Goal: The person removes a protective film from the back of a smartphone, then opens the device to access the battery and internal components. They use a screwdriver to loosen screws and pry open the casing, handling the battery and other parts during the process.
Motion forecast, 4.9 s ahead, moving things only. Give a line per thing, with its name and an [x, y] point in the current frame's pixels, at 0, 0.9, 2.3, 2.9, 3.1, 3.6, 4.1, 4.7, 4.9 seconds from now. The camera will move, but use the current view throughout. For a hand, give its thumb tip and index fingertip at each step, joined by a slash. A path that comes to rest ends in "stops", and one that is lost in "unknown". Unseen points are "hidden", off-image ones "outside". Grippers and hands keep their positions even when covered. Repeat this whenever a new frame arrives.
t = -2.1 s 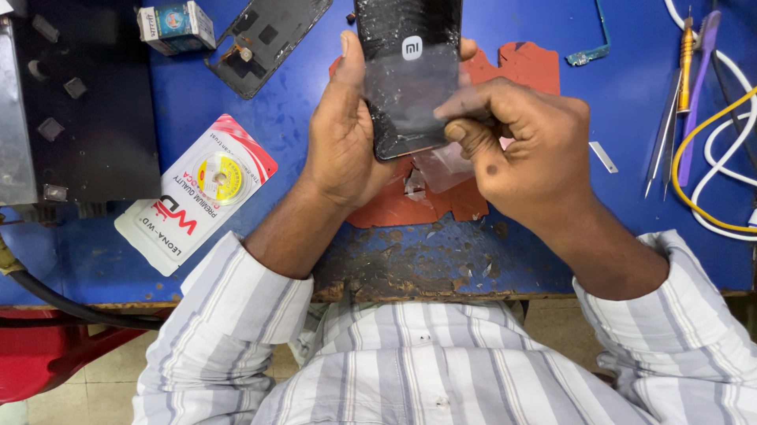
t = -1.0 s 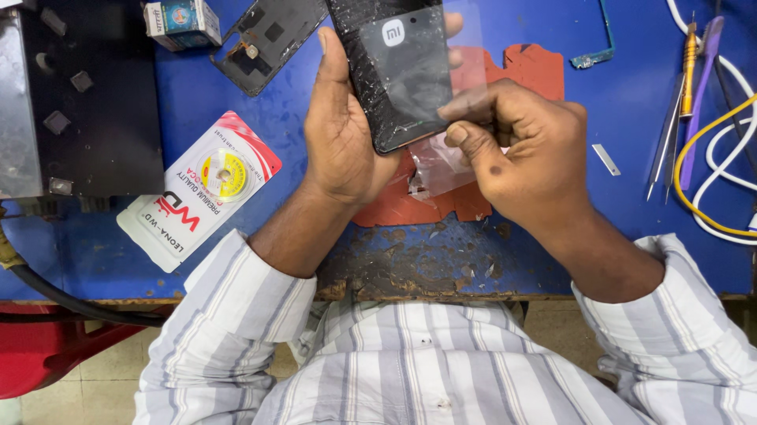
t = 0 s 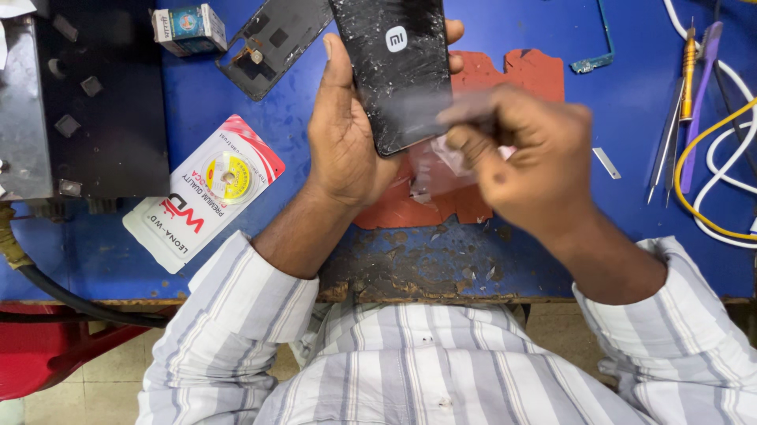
cracked black smartphone: [397, 54] [435, 71] [441, 72] [427, 68] [428, 68] [430, 69] [422, 66] [412, 61] [404, 58]
clear plastic sheet: [440, 136] [454, 94] [445, 102] [446, 110] [444, 112] [420, 136] [428, 134] [435, 134] [430, 140]
left hand: [323, 39]/[418, 24] [369, 57]/[445, 62] [374, 57]/[446, 61] [361, 47]/[455, 57] [363, 47]/[456, 60] [361, 47]/[456, 59] [351, 43]/[444, 50] [338, 37]/[436, 37] [328, 34]/[427, 30]
right hand: [450, 122]/[451, 115] [469, 99]/[467, 100] [456, 121]/[456, 113] [460, 119]/[461, 110] [457, 120]/[457, 112] [441, 135]/[441, 128] [445, 135]/[445, 126] stops

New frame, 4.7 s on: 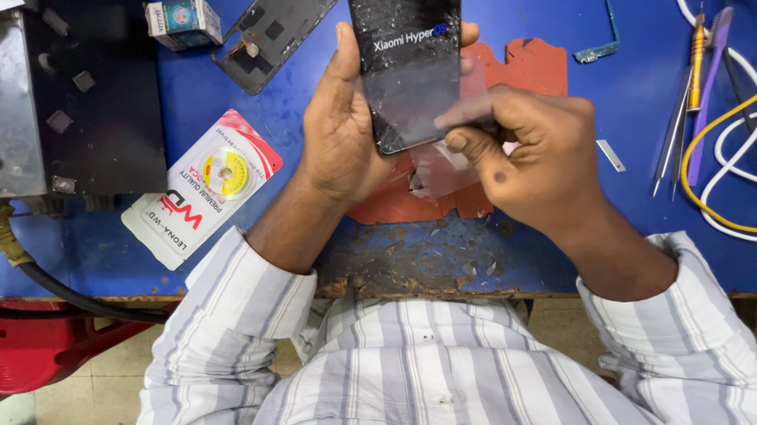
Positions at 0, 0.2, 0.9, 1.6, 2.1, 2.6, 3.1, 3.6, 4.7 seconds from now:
cracked black smartphone: [409, 52] [401, 49] [400, 50] [396, 43] [417, 51] [412, 42] [374, 42] [188, 29] [272, 46]
clear plastic sheet: [433, 128] [428, 133] [416, 121] [465, 125] [580, 39] [613, 81] [656, 96] [622, 101] hidden
left hand: [332, 28]/[433, 27] [323, 24]/[424, 19] [320, 30]/[422, 26] [317, 21]/[420, 11] [340, 30]/[444, 30] [357, 36]/[436, 32] [304, 19]/[399, 25] [72, 10]/outside [357, 183]/[339, 163]
right hand: [449, 128]/[448, 119] [445, 131]/[446, 122] [434, 142]/[433, 128] [478, 111]/[482, 104] [602, 43]/[613, 27] [649, 102]/[643, 84] [670, 106]/[693, 59] [604, 109]/[615, 65] [551, 89]/[558, 39]

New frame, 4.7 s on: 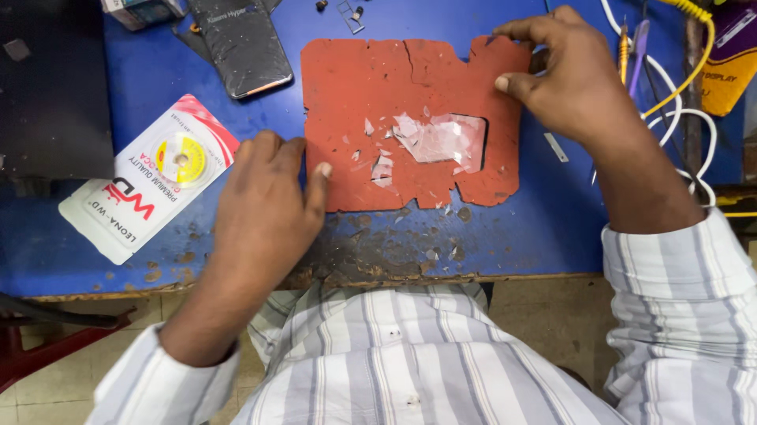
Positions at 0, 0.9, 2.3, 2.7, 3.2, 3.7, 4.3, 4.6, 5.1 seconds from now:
clear plastic sheet: hidden hidden hidden [589, 114] [589, 114] [589, 114] [589, 114] [589, 114] [554, 98]
red rubber mat: [414, 124] [623, 242] [562, 199] [495, 169] [448, 147] [484, 112] [415, 113] [404, 114] [407, 116]
left hand: [320, 167]/[302, 147] [525, 262]/[562, 211] [725, 263]/outside [497, 158]/[512, 113] [416, 114]/[424, 69] [362, 89]/[349, 38] [310, 138]/[310, 101] [306, 145]/[306, 112] [359, 230]/[376, 205]
right hand: [500, 81]/[504, 36] [738, 265]/[756, 213] [598, 177]/[595, 161] [541, 151]/[523, 49] [538, 136]/[473, 82] [587, 107]/[581, 46] [476, 90]/[499, 25] [606, 73]/[600, 59] [561, 129]/[594, 66]

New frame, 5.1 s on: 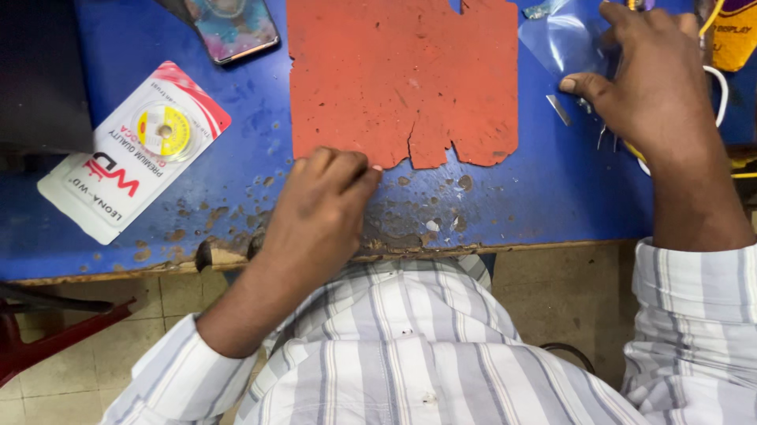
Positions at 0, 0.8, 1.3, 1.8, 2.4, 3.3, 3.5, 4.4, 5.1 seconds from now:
cracked black smartphone: [232, 19] [232, 19] [232, 19] [232, 19] [232, 19] outside outside outside [403, 28]
clear plastic sheet: [565, 45] [397, 241] [579, 276] [469, 203] [631, 269] hidden hidden hidden hidden
left hand: [359, 199]/[377, 171] [357, 209]/[358, 208] [317, 207]/[320, 206] [352, 182]/[356, 184] [316, 172]/[319, 167] outside outside outside [388, 64]/[368, 18]
right hand: [570, 86]/[606, 12] [422, 223]/[396, 217] [602, 267]/[552, 247] [506, 188]/[473, 168] [680, 276]/[626, 247] [656, 278]/[643, 259] [626, 277]/[613, 254] [578, 209]/[563, 187] [469, 149]/[493, 63]

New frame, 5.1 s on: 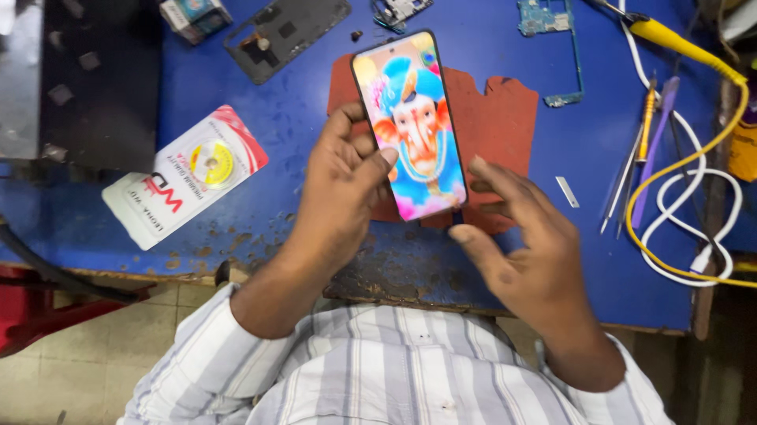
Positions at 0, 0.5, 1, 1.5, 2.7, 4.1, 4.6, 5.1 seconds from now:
cracked black smartphone: [409, 125] [411, 163] [401, 163] [393, 160] [437, 138] [396, 185] stops
left hand: [394, 149]/[383, 108] [394, 183]/[397, 152] [381, 181]/[388, 167] [373, 179]/[381, 163] [340, 205]/[358, 161] [247, 305]/[249, 292] [230, 321]/[229, 320] [201, 352]/[198, 344]
right hand: [454, 232]/[482, 166] [399, 224]/[449, 135] [384, 209]/[424, 134] [375, 210]/[415, 128] [455, 173]/[418, 135] [444, 308]/[434, 271] [395, 313]/[392, 304] [397, 339]/[386, 305]

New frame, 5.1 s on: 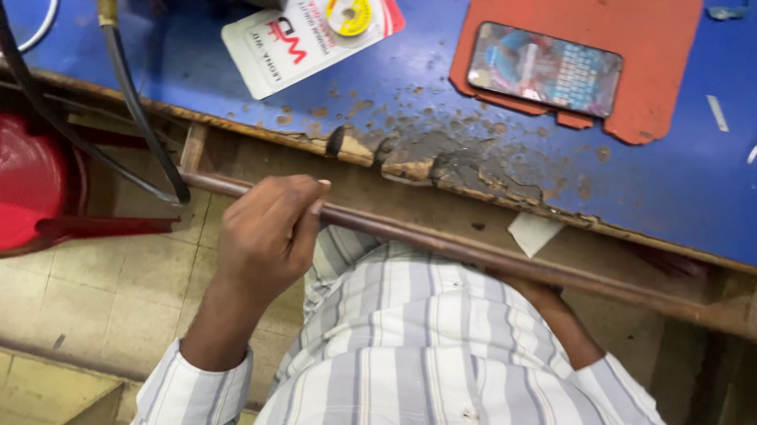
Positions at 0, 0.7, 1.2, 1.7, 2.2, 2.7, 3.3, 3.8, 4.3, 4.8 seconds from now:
cracked black smartphone: [545, 70] [545, 70] [545, 70] [545, 70] [545, 70] [545, 70] [537, 67] [555, 62] [567, 17] [582, 33]
red rotary tool with metal rod: hidden [452, 231] [396, 242] [417, 159] [674, 153] outside [728, 100] [728, 92] [673, 84] [740, 9]
phone battery: hidden hidden hidden hidden hidden hidden hidden hidden [609, 25] [626, 14]
left hand: [316, 198]/[320, 183] [440, 260]/[449, 204] [413, 229]/[394, 205] [432, 162]/[417, 120] [619, 190]/[650, 129] [525, 43]/[573, 7] [542, 83]/outside [567, 69]/outside outside outside/[561, 50]
right hand: [481, 265]/[470, 230] [479, 263]/[472, 235] [485, 250]/[479, 225] [479, 215]/[481, 200] [669, 164]/[632, 128] outside [711, 100]/[716, 75] [703, 93]/[710, 65] [617, 98]/[650, 54] [656, 20]/outside

